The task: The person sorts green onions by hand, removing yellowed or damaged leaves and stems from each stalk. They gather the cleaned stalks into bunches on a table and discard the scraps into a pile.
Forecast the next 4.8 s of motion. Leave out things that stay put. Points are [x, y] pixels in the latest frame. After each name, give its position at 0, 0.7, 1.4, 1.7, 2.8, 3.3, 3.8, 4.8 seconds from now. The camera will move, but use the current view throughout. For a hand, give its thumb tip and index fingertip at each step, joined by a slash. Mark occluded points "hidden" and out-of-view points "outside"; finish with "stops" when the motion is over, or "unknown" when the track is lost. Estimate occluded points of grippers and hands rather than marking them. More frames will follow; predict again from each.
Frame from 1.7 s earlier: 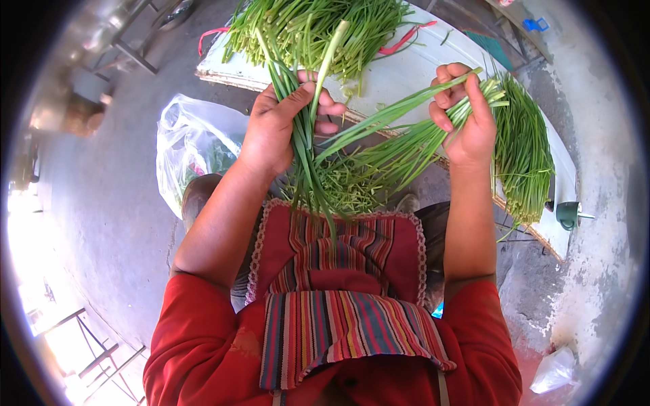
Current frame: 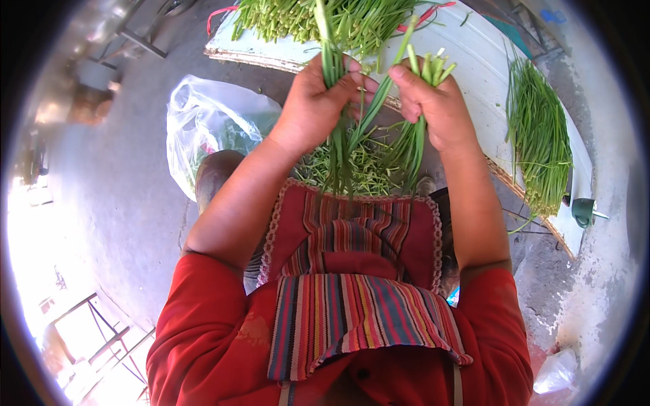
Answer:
small bunch of green onions: [335, 101] [334, 96] [343, 87] [348, 82] [341, 75] [290, 58] [296, 86] [322, 103]
leafy bunch of green onions: [418, 122] [410, 132] [415, 129] [412, 132] [416, 142] [433, 135] [485, 124] [486, 135]
left hand: [355, 73]/[358, 68] [379, 96]/[372, 91] [372, 97]/[368, 85] [377, 88]/[374, 80] [368, 84]/[350, 71] [324, 48]/[315, 57] [329, 67]/[326, 76] [352, 70]/[347, 84]
right hand: [398, 69]/[396, 78] [387, 82]/[387, 92] [387, 97]/[395, 106] [384, 96]/[389, 103] [380, 123]/[387, 121] [415, 100]/[419, 107] [521, 66]/[512, 62] [556, 81]/[550, 69]

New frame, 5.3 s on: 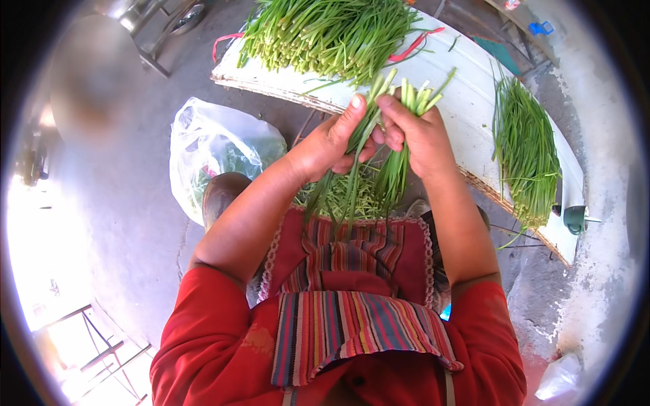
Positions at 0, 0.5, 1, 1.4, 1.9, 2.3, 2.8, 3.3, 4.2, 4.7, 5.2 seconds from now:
small bunch of green onions: [355, 137] [341, 125] [345, 130] [333, 120] [348, 120] [344, 120] [340, 120] [280, 91] [345, 116] [338, 140] [335, 137]
leafy bunch of green onions: [400, 150] [412, 164] [410, 160] [425, 154] [414, 143] [410, 131] [402, 130] [427, 147] [398, 143] [402, 153] [429, 152]
left hand: [347, 87]/[377, 138] [303, 71]/[383, 122] [369, 114]/[385, 125] [362, 118]/[366, 113] [358, 128]/[353, 118] [355, 128]/[345, 116] [349, 129]/[344, 117] [309, 87]/[312, 91] [364, 99]/[374, 109] [351, 119]/[387, 141] [348, 119]/[373, 141]
right hand: [388, 97]/[390, 112] [428, 92]/[426, 108] [411, 98]/[413, 114] [461, 85]/[456, 96] [383, 109]/[389, 102] [380, 112]/[384, 106] [375, 125]/[376, 116] [395, 145]/[393, 134] [392, 85]/[389, 92] [414, 85]/[409, 95] [444, 86]/[445, 104]

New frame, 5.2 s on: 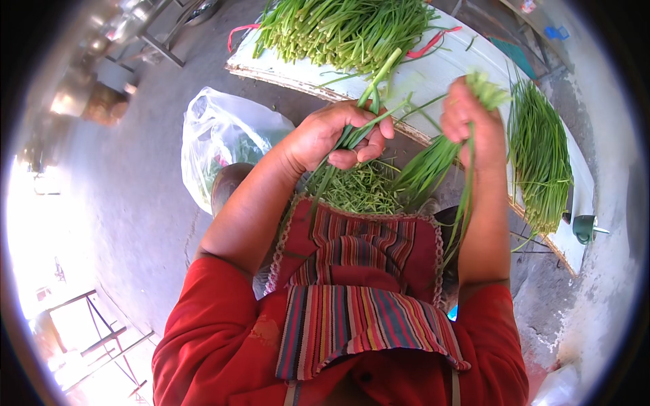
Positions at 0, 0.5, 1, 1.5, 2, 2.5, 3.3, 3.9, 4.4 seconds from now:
small bunch of green onions: [351, 130] [351, 139] [327, 132] [301, 100] [342, 91] [381, 121] hidden hidden hidden
leafy bunch of green onions: [445, 150] [422, 151] [443, 146] [436, 147] [421, 155] [419, 151] [466, 125] [337, 97] [330, 72]
left hand: [366, 112]/[389, 136] [373, 102]/[406, 129] [337, 90]/[354, 112] [333, 73]/[330, 88] [372, 96]/[370, 97] [388, 139]/[380, 135] [382, 280]/[411, 266] [362, 105]/[393, 74] [374, 110]/[388, 80]
right hand: [462, 85]/[463, 102] [434, 79]/[422, 86] [492, 79]/[471, 81] [461, 84]/[443, 84] [408, 107]/[395, 112] [412, 88]/[404, 96] [542, 92]/[519, 82] [379, 197]/[381, 167] [412, 128]/[422, 115]

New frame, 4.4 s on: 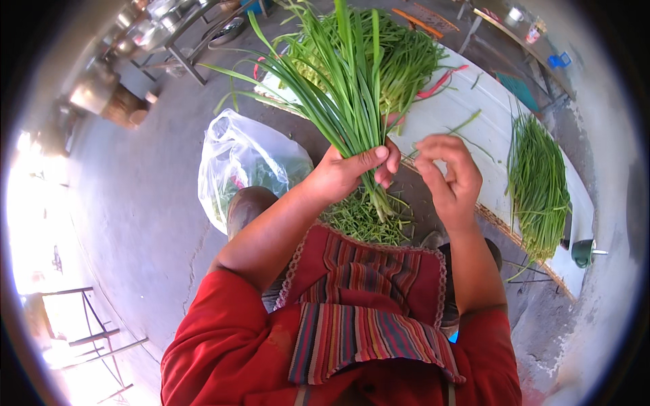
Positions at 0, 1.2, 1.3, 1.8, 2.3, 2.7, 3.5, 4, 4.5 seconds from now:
leafy bunch of green onions: [350, 112] [380, 136] [386, 130] [399, 126] [406, 139] [406, 143] [411, 153] [289, 73] [372, 42]
left hand: [387, 147]/[399, 120] [402, 176]/[406, 185] [402, 175]/[404, 185] [396, 194]/[411, 172] [398, 198]/[395, 207] [396, 199]/[392, 206] [390, 201]/[386, 207] [324, 96]/[324, 82] [388, 53]/[358, 31]
right hand: [417, 164]/[426, 153] [413, 152]/[416, 148] [426, 146]/[430, 140] [494, 124]/[483, 116] [514, 129]/[507, 120] [510, 131]/[502, 126] [509, 128]/[493, 126] [503, 137]/[489, 123] [391, 211]/[388, 207]

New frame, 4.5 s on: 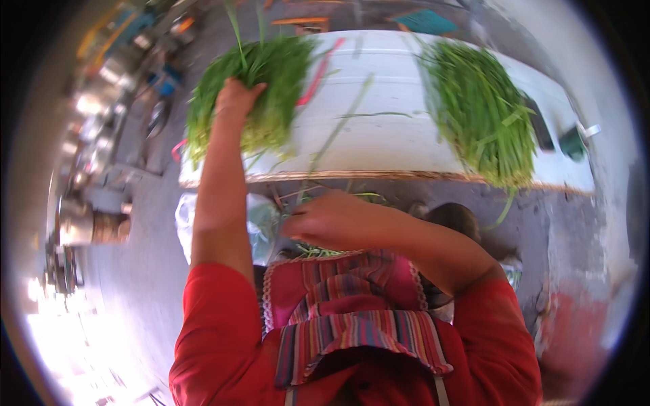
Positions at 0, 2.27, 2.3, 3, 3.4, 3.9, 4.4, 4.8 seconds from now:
thick bunch of green onions: hidden [441, 126] [439, 124] [397, 113] [264, 76] [231, 163] [305, 215] [295, 207]
left hand: [261, 82]/[230, 78] [446, 138]/[438, 130] [443, 139]/[434, 132] [405, 141]/[397, 134] [312, 104]/[308, 95] [272, 210]/[272, 209] [309, 246]/[308, 230] [241, 181]/[289, 201]
right hand: [300, 237]/[299, 234] [522, 110]/[511, 101] [514, 108]/[502, 99] [468, 102]/[457, 97] [432, 112]/[431, 99] [326, 140]/[324, 121] [313, 228]/[265, 204] [314, 212]/[297, 190]

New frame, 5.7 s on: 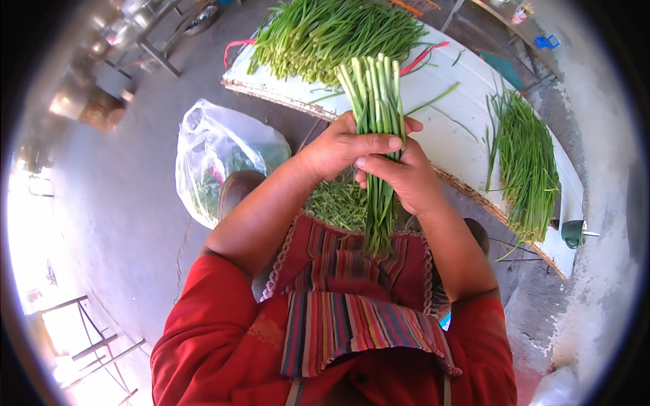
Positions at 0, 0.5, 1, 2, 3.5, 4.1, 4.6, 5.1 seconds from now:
thick bunch of green onions: [380, 142] [349, 133] [342, 139] [353, 142] [340, 141] [321, 137] [325, 144] [339, 147]
few green onion stalks: hidden hidden hidden hidden [386, 143] [389, 143] [405, 134] [426, 162]
left hand: [399, 141]/[411, 127] [350, 125]/[381, 112] [332, 132]/[374, 131] [362, 145]/[379, 137] [355, 121]/[370, 110] [312, 98]/[349, 100] [340, 115]/[351, 110] [353, 129]/[378, 127]
right hand: [364, 160]/[362, 146] [341, 158]/[341, 147] [391, 119]/[390, 126] [376, 134]/[386, 135] [436, 105]/[415, 105] [448, 103]/[435, 90] [455, 97]/[442, 95] [453, 93]/[438, 98]

